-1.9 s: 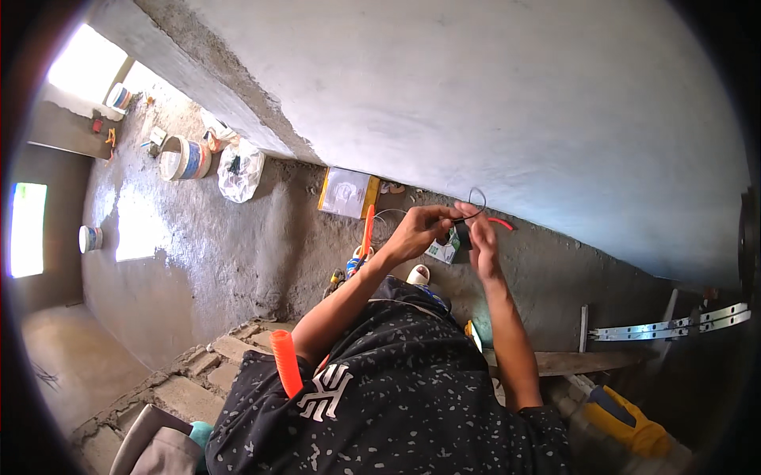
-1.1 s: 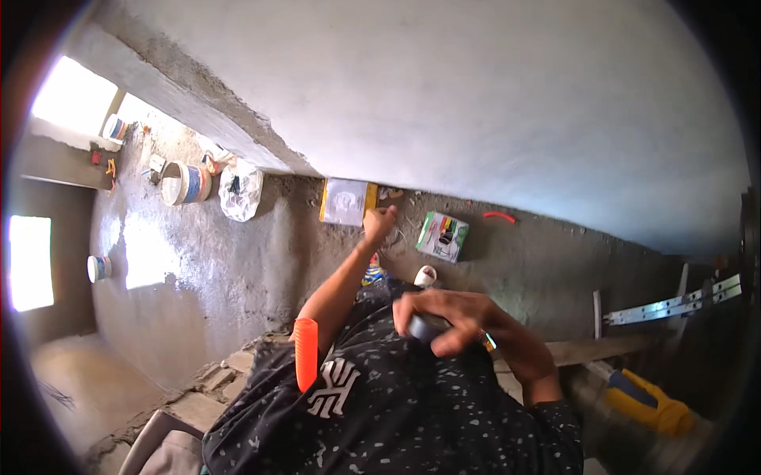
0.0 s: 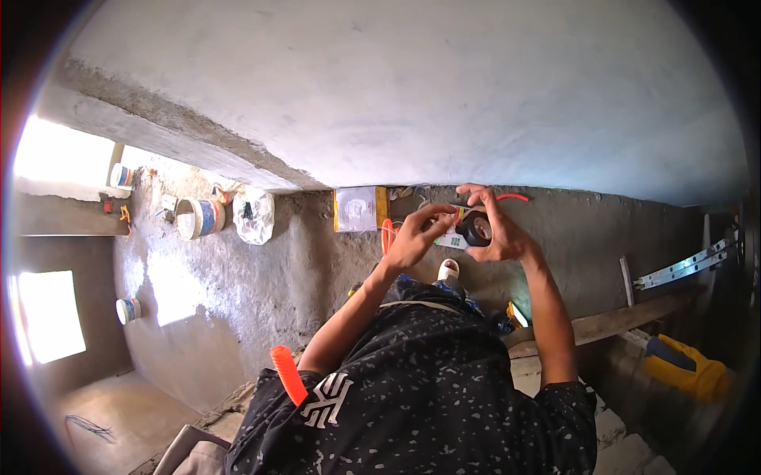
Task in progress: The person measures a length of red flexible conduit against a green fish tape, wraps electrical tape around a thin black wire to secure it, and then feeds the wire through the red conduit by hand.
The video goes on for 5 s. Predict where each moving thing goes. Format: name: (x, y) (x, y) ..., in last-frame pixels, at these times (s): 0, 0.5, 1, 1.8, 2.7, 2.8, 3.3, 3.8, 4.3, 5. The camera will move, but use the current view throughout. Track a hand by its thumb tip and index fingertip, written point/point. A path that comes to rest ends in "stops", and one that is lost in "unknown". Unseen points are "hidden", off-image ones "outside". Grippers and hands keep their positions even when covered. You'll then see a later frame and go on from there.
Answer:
thin black wire: hidden (393, 210) (450, 183) (468, 184) (443, 205) (447, 208) (452, 214) (458, 236) (449, 233) (452, 210)
roll of black electrical tape: (474, 228) (467, 239) (471, 212) (467, 217) (456, 231) (454, 231) (458, 231) (455, 221) (442, 202) (448, 230)
left hand: (444, 219)/(448, 209) (442, 223)/(439, 220) (437, 221)/(431, 211) (436, 214)/(435, 211) (439, 228)/(440, 216) (442, 230)/(440, 216) (433, 231)/(446, 213) (445, 228)/(433, 222) (436, 227)/(425, 230) (444, 221)/(443, 216)
right hand: (470, 250)/(467, 193) (463, 263)/(457, 223) (491, 211)/(456, 195) (466, 231)/(459, 198) (457, 250)/(449, 223) (455, 247)/(447, 222) (455, 244)/(447, 227) (476, 230)/(466, 227) (472, 224)/(451, 231) (432, 241)/(435, 215)

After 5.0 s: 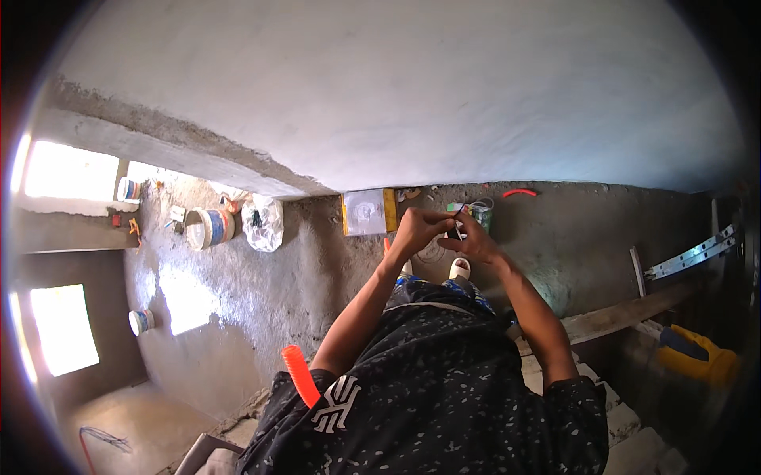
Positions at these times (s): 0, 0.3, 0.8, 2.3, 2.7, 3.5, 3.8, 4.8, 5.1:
thin black wire: (459, 210) (426, 214) (422, 186) (399, 149) (424, 146) (426, 158) (436, 162) (427, 151) (409, 151)
roll of black electrical tape: (455, 230) (441, 226) (470, 223) (454, 216) (460, 206) (465, 222) (481, 203) (494, 184) (455, 218)
orange-red flexible conduit coil: (301, 375) (311, 378) (303, 383) (301, 383) (310, 381) (298, 380) (294, 375) (283, 362) (283, 364)
left hand: (451, 222)/(450, 217) (436, 212)/(435, 210) (416, 193)/(424, 231) (415, 207)/(421, 205) (425, 207)/(434, 204) (392, 196)/(406, 199) (401, 207)/(410, 203) (409, 208)/(416, 192) (428, 213)/(433, 208)
right hand: (440, 242)/(442, 216) (432, 238)/(433, 224) (469, 238)/(466, 216) (450, 213)/(432, 199) (464, 191)/(433, 190) (470, 211)/(451, 203) (481, 192)/(466, 189) (494, 173)/(482, 163) (453, 237)/(461, 203)

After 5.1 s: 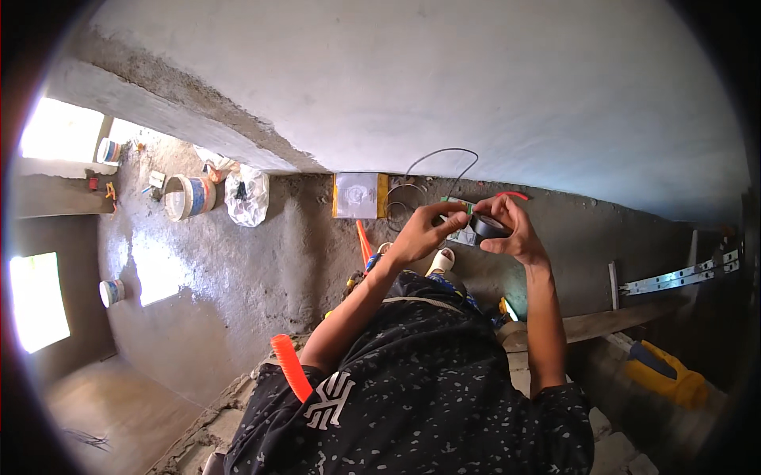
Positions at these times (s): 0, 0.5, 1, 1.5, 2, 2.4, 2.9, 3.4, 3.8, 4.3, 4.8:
thin black wire: (449, 150) (462, 149) (469, 164) (474, 169) (470, 204) (495, 200) (495, 210) (443, 221) (445, 198) (457, 178) (432, 184)
roll of black electrical tape: (489, 227) (470, 230) (457, 223) (458, 222) (465, 227) (467, 222) (467, 229) (445, 205) (433, 218) (449, 228) (427, 231)
orange-red flexible conduit coil: (291, 367) (280, 362) (270, 360) (271, 359) (270, 358) (276, 355) (280, 353) (411, 262) (404, 251) (294, 374) (320, 401)
left hand: (461, 218)/(461, 211) (449, 219)/(446, 213) (436, 213)/(436, 199) (441, 219)/(448, 203) (440, 220)/(452, 207) (446, 222)/(453, 215) (453, 221)/(454, 221) (444, 227)/(438, 236) (429, 210)/(423, 222) (442, 210)/(437, 209) (425, 211)/(422, 207)
right hand: (486, 246)/(494, 213) (464, 244)/(461, 215) (455, 234)/(449, 213) (456, 235)/(449, 214) (462, 232)/(452, 220) (480, 221)/(465, 225) (460, 240)/(458, 215) (444, 222)/(456, 197) (432, 229)/(436, 199) (438, 239)/(440, 216) (420, 230)/(417, 224)

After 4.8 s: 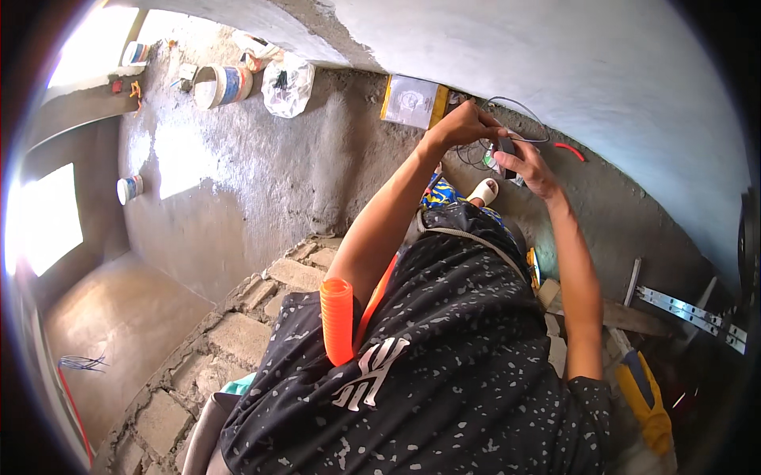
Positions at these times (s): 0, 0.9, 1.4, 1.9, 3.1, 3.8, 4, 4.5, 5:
thin black wire: (523, 109) (406, 13) (406, 11) (535, 43) (514, 129) (363, 70) (371, 64) (386, 82) (398, 98)
roll of black electrical tape: (505, 158) (385, 232) hidden hidden hidden hidden hidden hidden hidden
orange-red flexible conduit coil: (338, 321) (333, 330) (331, 313) (343, 298) (367, 332) (372, 330) (367, 320) (326, 282) (268, 248)
left hand: (507, 135)/(502, 129) (437, 52)/(453, 63) (455, 37)/(474, 43) (539, 73)/(550, 101) (531, 138)/(510, 118) (370, 74)/(366, 67) (362, 76)/(366, 71) (380, 75)/(381, 68) (389, 47)/(397, 44)
right hand: (500, 155)/(495, 147) (389, 252)/(364, 216) (390, 264)/(367, 239) (551, 112)/(535, 131) (519, 106)/(524, 105) (412, 234)/(395, 233) (416, 216)/(405, 220) (416, 213)/(412, 201) (398, 208)/(398, 194)

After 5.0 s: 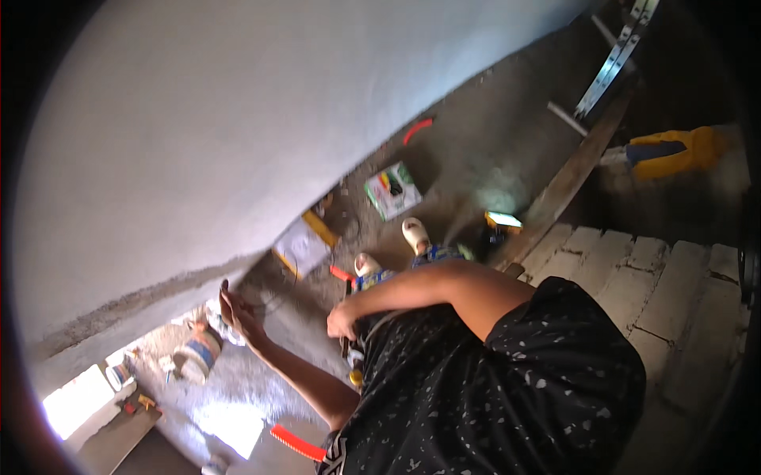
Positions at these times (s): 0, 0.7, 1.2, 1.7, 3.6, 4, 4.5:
thin black wire: (262, 304) (274, 315) (261, 309) (263, 308) (257, 252) (273, 245) (287, 238)
orange-red flexible conduit coil: (297, 443) (295, 442) (285, 435) (286, 442) (280, 423) (272, 424) (283, 425)
yellow-handled pliers: hidden hidden hidden hidden (379, 220) (335, 194) (325, 191)
left hand: (223, 292)/(226, 279) (232, 304)/(235, 294) (226, 294)/(229, 284) (225, 293)/(228, 284) (255, 257)/(255, 242) (277, 255)/(274, 235) (288, 255)/(284, 237)
right hand: (354, 339)/(344, 333) (348, 376)/(344, 363) (333, 367)/(329, 362) (340, 353)/(335, 344) (388, 252)/(385, 240) (368, 177)/(339, 174) (360, 163)/(328, 163)

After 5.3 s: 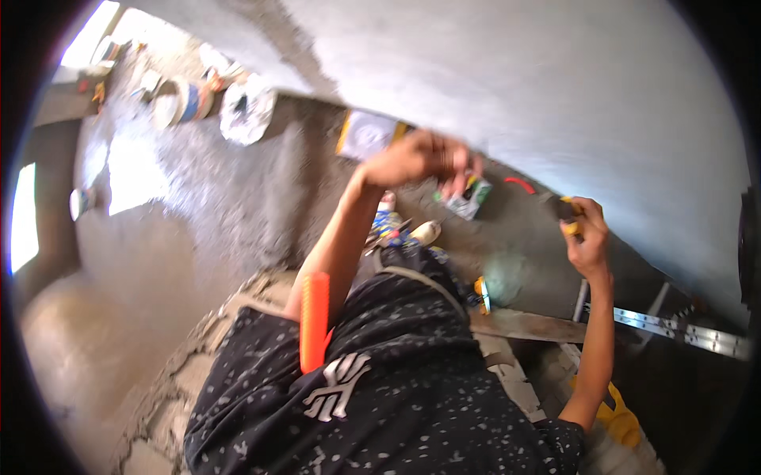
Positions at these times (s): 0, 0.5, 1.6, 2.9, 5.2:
thin black wire: (458, 176) (343, 110) (392, 106) (553, 203) (294, 316)
orange-red flexible conduit coil: (314, 322) (323, 335) (348, 196) (366, 192) (366, 192)
yellow-handled pliers: (564, 213) (390, 227) hidden hidden hidden
left hand: (466, 160)/(474, 176) (347, 74)/(354, 67) (395, 79)/(403, 79) (564, 175)/(553, 170) (124, 251)/(126, 243)
right hand: (562, 224)/(566, 211) (389, 232)/(378, 219) (324, 236)/(331, 234) (531, 214)/(550, 199) unknown

